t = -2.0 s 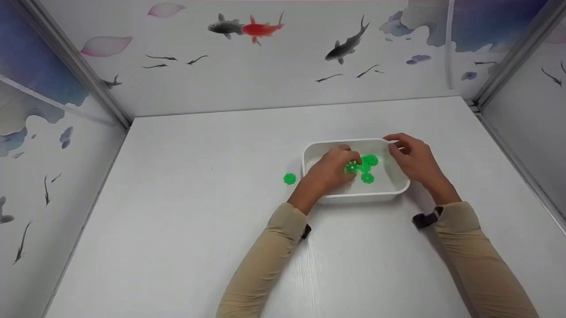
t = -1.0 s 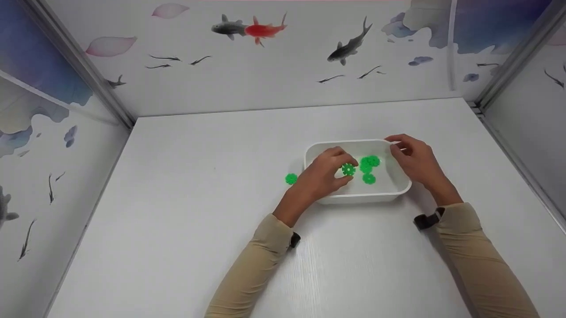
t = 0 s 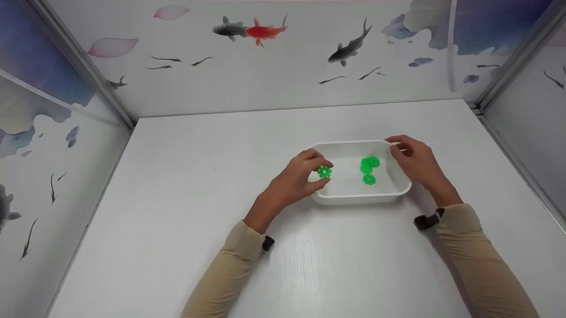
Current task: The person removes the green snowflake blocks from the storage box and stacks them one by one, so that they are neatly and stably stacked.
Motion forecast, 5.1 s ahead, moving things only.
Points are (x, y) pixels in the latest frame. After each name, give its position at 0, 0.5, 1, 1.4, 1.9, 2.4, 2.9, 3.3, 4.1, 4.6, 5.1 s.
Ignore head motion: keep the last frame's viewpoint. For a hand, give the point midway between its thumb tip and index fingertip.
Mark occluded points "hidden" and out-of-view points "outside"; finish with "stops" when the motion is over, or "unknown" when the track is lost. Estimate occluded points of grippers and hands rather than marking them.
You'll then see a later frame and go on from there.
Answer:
green snowflake block: (325, 171) (318, 173) (308, 173) (299, 167) (293, 169) (289, 177) stops
left hand: (334, 176) (327, 176) (317, 176) (308, 170) (302, 172) (298, 179) stops

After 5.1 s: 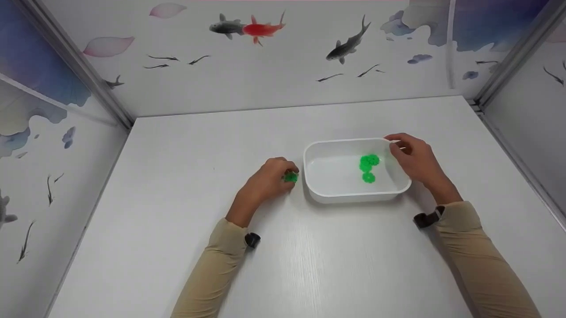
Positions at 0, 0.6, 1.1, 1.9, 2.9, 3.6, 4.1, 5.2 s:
left hand: (300, 179) (304, 160) (316, 150) (350, 160) (366, 172) (372, 177) stops

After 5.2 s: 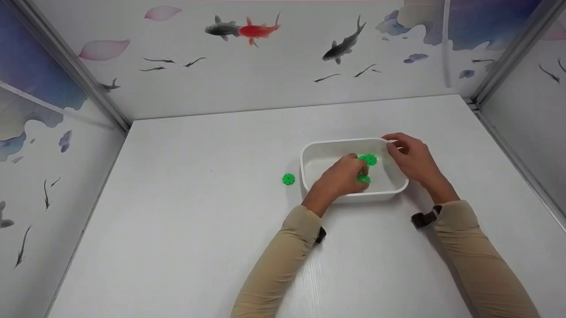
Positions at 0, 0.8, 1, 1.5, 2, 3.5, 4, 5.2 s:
green snowflake block: (364, 178) (362, 178) (362, 177) (361, 173) (357, 169) (310, 161) (295, 165) (288, 176)
left hand: (369, 181) (365, 180) (366, 179) (368, 174) (367, 170) (319, 164) (304, 167) (297, 178)

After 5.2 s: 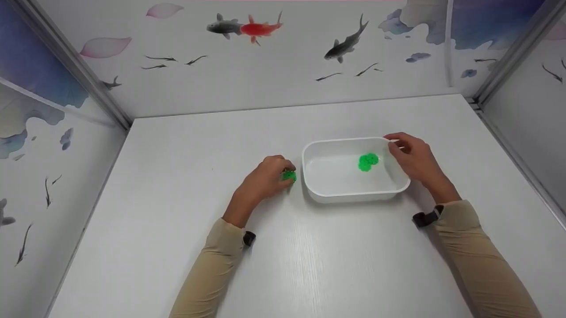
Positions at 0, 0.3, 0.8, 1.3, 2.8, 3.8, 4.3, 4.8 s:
left hand: (299, 177) (299, 178) (299, 178) (298, 180) (301, 156) (333, 159) (351, 163) (360, 167)

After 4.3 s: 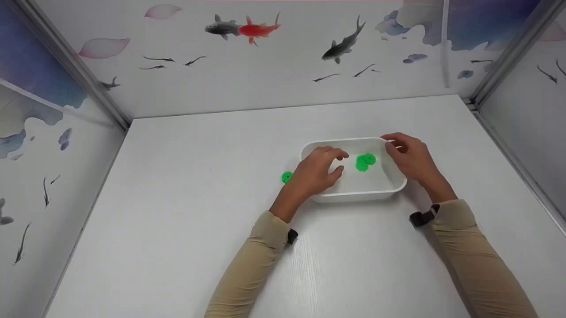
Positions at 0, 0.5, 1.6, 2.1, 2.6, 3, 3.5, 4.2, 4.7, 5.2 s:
green snowflake block: (362, 166) (362, 166) (362, 167) (359, 171) (357, 171) (357, 170) (355, 165) (337, 166) (314, 160) (290, 161)
left hand: (348, 163) (357, 167) (368, 170) (366, 174) (364, 172) (363, 171) (363, 167) (345, 168) (323, 163) (299, 163)

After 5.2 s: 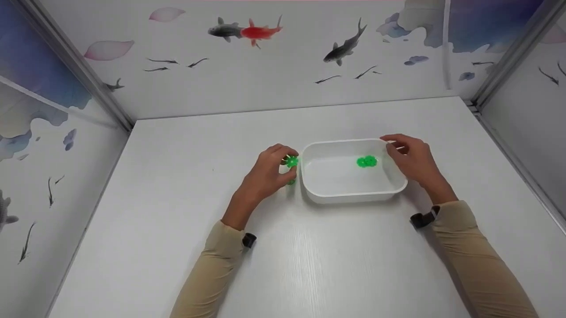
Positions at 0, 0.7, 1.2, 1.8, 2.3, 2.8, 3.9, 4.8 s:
green snowflake block: (292, 162) (288, 174) (289, 177) (289, 177) (288, 177) (288, 177) (291, 179) hidden
left hand: (301, 164) (297, 174) (299, 178) (298, 179) (297, 179) (298, 179) (305, 156) (338, 157)

